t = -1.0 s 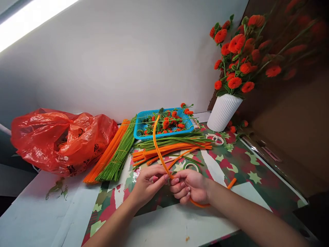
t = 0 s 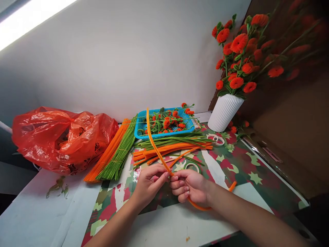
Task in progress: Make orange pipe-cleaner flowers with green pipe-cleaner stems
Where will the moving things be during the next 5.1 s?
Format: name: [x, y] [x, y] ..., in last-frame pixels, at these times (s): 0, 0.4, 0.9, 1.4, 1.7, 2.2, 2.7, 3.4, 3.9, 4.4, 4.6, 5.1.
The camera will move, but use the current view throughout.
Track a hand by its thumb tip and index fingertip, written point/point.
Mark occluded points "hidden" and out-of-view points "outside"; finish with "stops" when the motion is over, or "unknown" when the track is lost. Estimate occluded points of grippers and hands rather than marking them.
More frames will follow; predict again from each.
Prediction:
long orange pipe cleaner: [172, 176] [172, 176] [173, 178] [179, 158] [192, 157] [206, 165] [202, 167] [205, 167] [199, 171] [200, 183] stops
thin wooden stick: hidden hidden hidden [154, 166] [154, 166] [159, 164] [155, 150] [158, 148] [159, 150] [162, 155] stops
green pipe cleaner: hidden hidden hidden hidden hidden hidden [182, 156] [169, 156] [188, 131] hidden hidden hidden
left hand: [168, 172]/[171, 177] [168, 172]/[168, 178] [167, 172]/[169, 176] [140, 154]/[146, 163] [152, 157]/[156, 164] [152, 164]/[152, 165] [153, 157]/[153, 157] [153, 156]/[150, 162] [153, 156]/[149, 163] [156, 158]/[151, 165] stops
right hand: [173, 179]/[178, 179] [172, 180]/[177, 180] [173, 171]/[171, 177] [194, 151]/[197, 159] [194, 148]/[190, 144] [180, 159]/[177, 163] [174, 167]/[178, 175] [179, 160]/[175, 155] [193, 142]/[189, 140] [191, 139]/[186, 135] [191, 140]/[187, 136] [193, 141]/[185, 138]

